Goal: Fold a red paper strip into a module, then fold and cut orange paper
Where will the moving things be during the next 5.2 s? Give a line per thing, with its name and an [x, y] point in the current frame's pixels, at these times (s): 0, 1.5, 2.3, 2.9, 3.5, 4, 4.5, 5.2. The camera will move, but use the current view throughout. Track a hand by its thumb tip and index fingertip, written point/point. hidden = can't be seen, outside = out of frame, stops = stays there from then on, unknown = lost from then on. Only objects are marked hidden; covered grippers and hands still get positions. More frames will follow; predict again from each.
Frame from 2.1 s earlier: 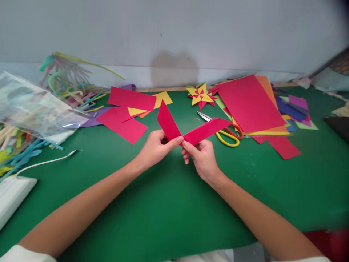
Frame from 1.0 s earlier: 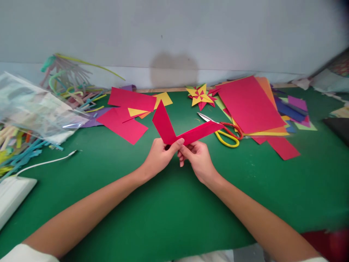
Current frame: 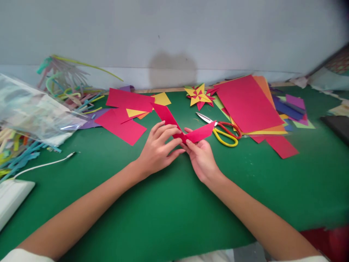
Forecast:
folded red paper strip: [183, 136] [177, 142] [181, 131] [179, 123] [178, 123] [175, 147] [177, 129] [181, 124]
left hand: [182, 150]/[183, 143] [181, 155]/[184, 152] [182, 147]/[180, 146] [183, 140]/[184, 135] [180, 136]/[179, 137] [181, 154]/[185, 153] [186, 150]/[185, 150] [181, 140]/[175, 138]
right hand: [186, 138]/[186, 131] [183, 142]/[181, 143] [184, 140]/[183, 141] [184, 140]/[183, 141] [180, 142]/[180, 141] [183, 144]/[184, 146] stops

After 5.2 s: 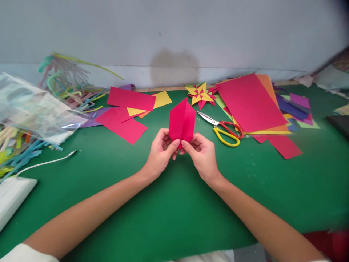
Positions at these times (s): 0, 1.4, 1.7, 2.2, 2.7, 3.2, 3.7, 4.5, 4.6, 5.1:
folded red paper strip: [182, 123] [186, 132] [187, 133] [188, 134] [192, 132] [174, 127] [168, 134] [168, 136] [168, 136] [167, 133]
left hand: [182, 139]/[176, 137] [187, 146]/[184, 146] [188, 148]/[187, 146] [190, 149]/[186, 149] [189, 148]/[183, 155] [177, 137]/[176, 141] [182, 139]/[175, 144] [182, 141]/[177, 146] stops
right hand: [182, 141]/[183, 144] [186, 139]/[184, 135] [187, 138]/[185, 135] [187, 138]/[185, 137] [191, 134]/[190, 134] [176, 147]/[178, 145] [184, 139]/[184, 142] [183, 141]/[183, 145] stops

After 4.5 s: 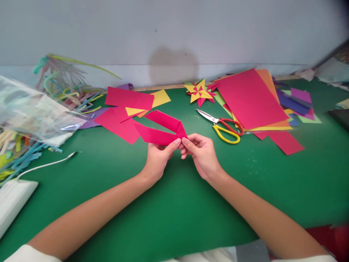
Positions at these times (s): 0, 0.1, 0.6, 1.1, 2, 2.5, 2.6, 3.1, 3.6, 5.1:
folded red paper strip: [166, 135] [166, 135] [165, 132] [180, 121] [182, 123] [182, 125] [181, 124] [181, 124] [181, 124] [184, 128]
left hand: [181, 139]/[177, 144] [181, 139]/[177, 144] [180, 138]/[177, 144] [181, 137]/[180, 139] [180, 137]/[177, 142] [181, 136]/[175, 143] [180, 136]/[177, 142] [183, 140]/[181, 140] [184, 140]/[181, 140] [185, 144]/[183, 143]

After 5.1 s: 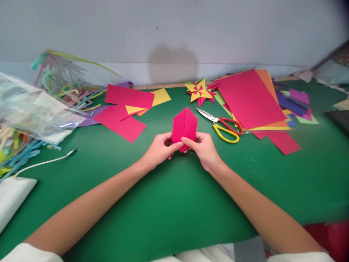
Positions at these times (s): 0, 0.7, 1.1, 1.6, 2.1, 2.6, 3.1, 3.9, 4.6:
folded red paper strip: [184, 127] [188, 125] [189, 124] [185, 127] [185, 126] [186, 127] [186, 126] [175, 119] [173, 120]
left hand: [185, 143]/[183, 141] [187, 144]/[184, 145] [188, 145]/[185, 149] [186, 144]/[185, 148] [184, 141]/[179, 146] [181, 138]/[175, 148] [188, 145]/[187, 145] [181, 136]/[177, 141] [181, 137]/[177, 142]
right hand: [180, 138]/[181, 140] [183, 136]/[184, 138] [184, 134]/[185, 137] [182, 138]/[182, 140] [183, 138]/[183, 139] [183, 138]/[184, 140] [182, 138]/[183, 139] [179, 140]/[182, 143] [176, 144]/[181, 145]

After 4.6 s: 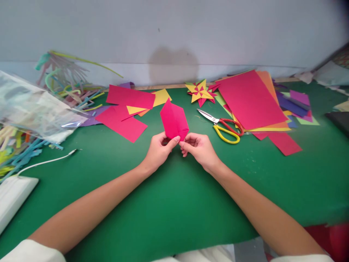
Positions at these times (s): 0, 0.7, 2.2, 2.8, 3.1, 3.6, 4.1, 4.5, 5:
left hand: [182, 137]/[178, 142] [180, 136]/[174, 141] [175, 129]/[173, 129] [183, 133]/[180, 134] [187, 140]/[182, 152] [182, 135]/[175, 150] [179, 129]/[171, 152] [179, 131]/[170, 149] [180, 137]/[176, 153]
right hand: [177, 144]/[182, 146] [176, 144]/[182, 147] [173, 147]/[175, 149] [179, 141]/[181, 146] [179, 144]/[180, 146] [180, 143]/[181, 147] [180, 142]/[181, 147] [178, 142]/[180, 146] [176, 145]/[179, 150]

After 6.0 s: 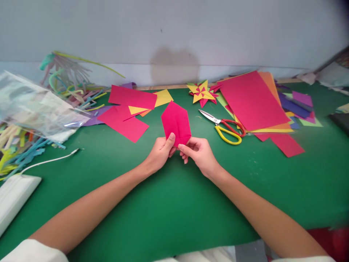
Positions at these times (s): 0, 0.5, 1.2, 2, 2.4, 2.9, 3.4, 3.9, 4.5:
folded red paper strip: [176, 124] [177, 122] [178, 121] [180, 118] [179, 120] [177, 121] [180, 119] [182, 119] [172, 129]
left hand: [174, 133]/[169, 154] [180, 137]/[171, 156] [185, 142]/[183, 140] [185, 141]/[185, 139] [185, 142]/[182, 139] [186, 142]/[180, 141] [180, 137]/[171, 142] [179, 135]/[175, 139] [175, 132]/[173, 131]
right hand: [178, 146]/[179, 149] [177, 149]/[178, 148] [179, 147]/[180, 146] [180, 143]/[184, 145] [180, 143]/[183, 146] [180, 145]/[184, 147] [181, 142]/[185, 144] [181, 141]/[185, 143] [180, 148]/[186, 150]

